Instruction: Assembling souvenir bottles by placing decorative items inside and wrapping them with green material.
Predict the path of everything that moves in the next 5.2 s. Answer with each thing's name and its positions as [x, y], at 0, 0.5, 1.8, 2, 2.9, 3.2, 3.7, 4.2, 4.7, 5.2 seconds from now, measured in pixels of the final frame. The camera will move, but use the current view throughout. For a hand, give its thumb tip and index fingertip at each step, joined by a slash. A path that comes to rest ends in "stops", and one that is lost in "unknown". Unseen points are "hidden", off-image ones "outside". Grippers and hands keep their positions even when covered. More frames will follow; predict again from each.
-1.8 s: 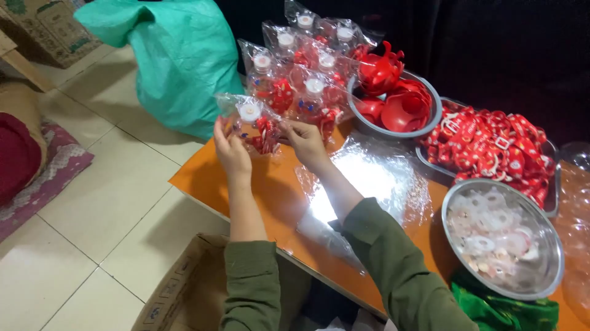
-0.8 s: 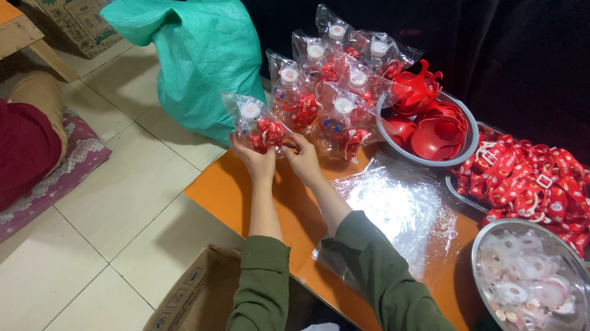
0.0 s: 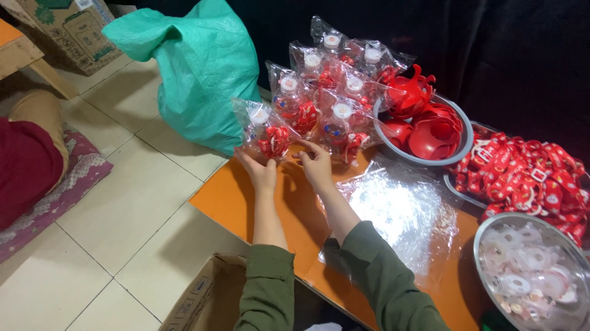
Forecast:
bagged bottle with red strap: [266, 134] [365, 217] stops
green patterned cloth: [493, 322] [493, 322] [493, 322] [493, 322] [493, 322] [493, 322] outside outside outside outside
left hand: [272, 164]/[237, 147] [259, 175]/[226, 158] outside outside outside outside outside/[527, 319] outside/[493, 296] outside/[510, 325] outside
right hand: [301, 151]/[299, 138] [328, 186]/[326, 173] outside outside outside outside outside outside outside outside

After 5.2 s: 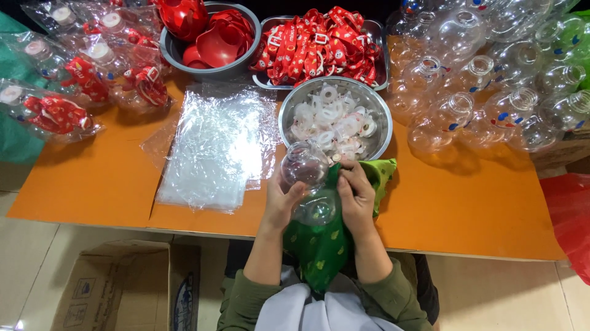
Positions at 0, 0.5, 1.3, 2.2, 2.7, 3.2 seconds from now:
clear snowman-shaped bottle: [309, 182] [309, 184] [309, 187] [284, 175] [300, 185] [280, 167]
green patterned cloth: [330, 225] [333, 226] [344, 226] [354, 208] [342, 223] [342, 219]
left hand: [305, 190]/[304, 160] [311, 197]/[305, 159] [313, 193]/[302, 156] [262, 179]/[260, 159] [269, 190]/[270, 164] [261, 173]/[244, 164]
right hand: [344, 179]/[335, 179] [340, 191]/[332, 183] [338, 193]/[329, 191] [303, 228]/[296, 209] [345, 175]/[341, 161] [298, 225]/[292, 196]

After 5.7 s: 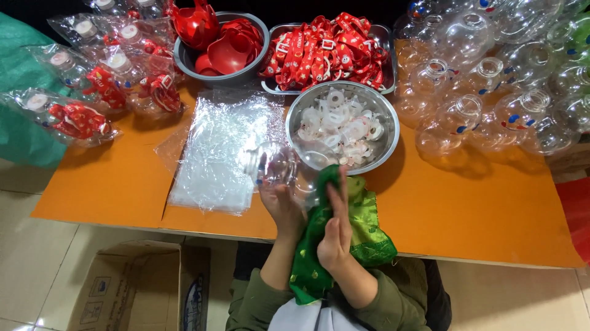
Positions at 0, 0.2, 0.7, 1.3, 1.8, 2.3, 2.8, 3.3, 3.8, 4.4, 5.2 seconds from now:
clear snowman-shaped bottle: [289, 173] [300, 181] [312, 187] [275, 159] [330, 176] [323, 182] [334, 181] [326, 180] [323, 177] [318, 173] [294, 172]
green patterned cloth: [341, 230] [337, 225] [334, 237] [336, 239] [337, 237] [337, 244] [336, 248] [337, 248] [339, 242] [351, 230] [348, 224]
left hand: [275, 193]/[265, 157] [273, 189]/[283, 156] [274, 194]/[305, 148] [263, 183]/[245, 162] [303, 185]/[302, 149] [298, 186]/[308, 152] [297, 183]/[302, 155] [304, 188]/[298, 149] [313, 207]/[281, 159] [292, 184]/[290, 160] [258, 181]/[278, 162]
right hand: [339, 218]/[335, 187] [349, 207]/[326, 183] [358, 174]/[343, 163] [337, 187]/[337, 181] [371, 188]/[365, 168] [371, 192]/[348, 170] [373, 195]/[358, 176] [356, 199]/[341, 178] [351, 195]/[332, 180] [307, 205]/[304, 186] [319, 215]/[327, 172]

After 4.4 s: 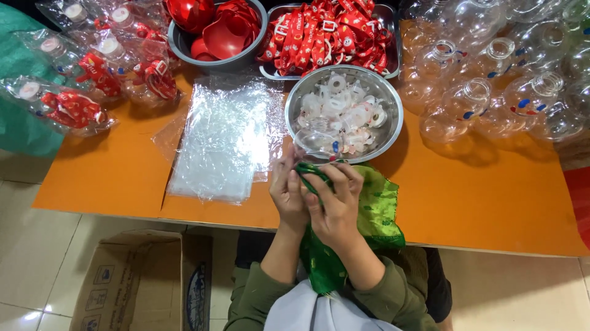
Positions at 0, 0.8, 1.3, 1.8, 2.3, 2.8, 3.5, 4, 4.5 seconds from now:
clear snowman-shaped bottle: [319, 161] [294, 161] [276, 152] [291, 145] [314, 159] [336, 158] [319, 173] [299, 172] [255, 162]
green patterned cloth: [352, 219] [350, 213] [350, 207] [352, 205] [343, 214] [339, 219] [347, 219] [343, 222] [338, 214]
left hand: [292, 173]/[289, 148] [258, 170]/[277, 150] [247, 168]/[269, 147] [271, 168]/[255, 150] [295, 177]/[280, 138] [306, 164]/[311, 142] [314, 177]/[311, 148] [262, 175]/[288, 142] [228, 178]/[246, 145]
right hand: [307, 194]/[304, 174] [320, 204]/[328, 160] [286, 220]/[280, 188] [295, 222]/[288, 192] [361, 175]/[346, 149] [389, 170]/[370, 151] [352, 189]/[333, 176] [353, 201]/[350, 163] [296, 229]/[300, 188]

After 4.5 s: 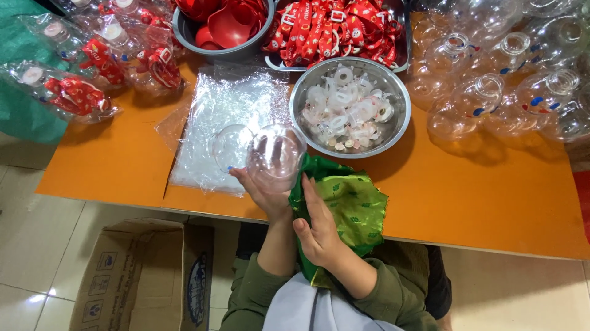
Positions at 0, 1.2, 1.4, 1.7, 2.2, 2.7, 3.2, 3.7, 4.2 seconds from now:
clear snowman-shaped bottle: [261, 154] [312, 172] [302, 167] [271, 158] [264, 145] [333, 171] [334, 170] [328, 165] [343, 196]
green patterned cloth: [343, 210] [339, 233] [337, 233] [330, 228] [328, 222] [340, 214] [338, 216] [342, 218] [348, 243]
left hand: [233, 169]/[252, 136] [277, 180]/[308, 135] [263, 179]/[293, 134] [239, 181]/[257, 144] [251, 164]/[251, 152] [336, 184]/[326, 142] [334, 181]/[327, 145] [329, 171]/[326, 157] [331, 182]/[341, 187]
right hand: [299, 223]/[305, 182] [358, 177]/[358, 154] [340, 189]/[340, 168] [334, 187]/[303, 174] [336, 186]/[339, 167] [375, 176]/[379, 160] [362, 170]/[362, 148] [345, 170]/[354, 139] [364, 217]/[343, 143]

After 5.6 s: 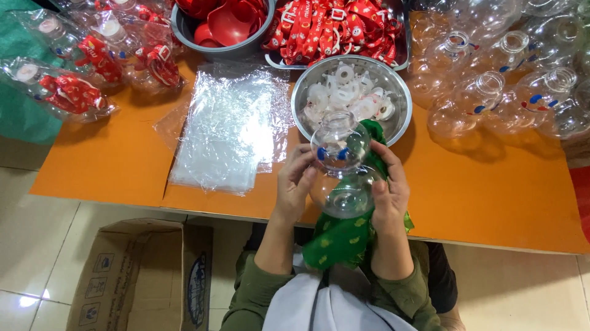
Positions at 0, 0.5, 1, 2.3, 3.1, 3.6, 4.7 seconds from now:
clear snowman-shaped bottle: [343, 165] [339, 165] [342, 163] [327, 157] [338, 163] [333, 163] [276, 144]
green patterned cloth: [350, 225] [347, 225] [347, 222] [342, 221] [341, 224] [341, 224] [344, 215]
left hand: [314, 170]/[328, 153] [321, 170]/[326, 144] [340, 173]/[332, 148] [315, 162]/[314, 143] [341, 181]/[328, 148] [327, 179]/[317, 148] [257, 155]/[258, 139]
right hand: [377, 183]/[371, 144] [380, 166]/[377, 151] [364, 177]/[357, 156] [352, 156]/[349, 157] [333, 158]/[332, 144] [324, 167]/[317, 156] [348, 221]/[352, 181]

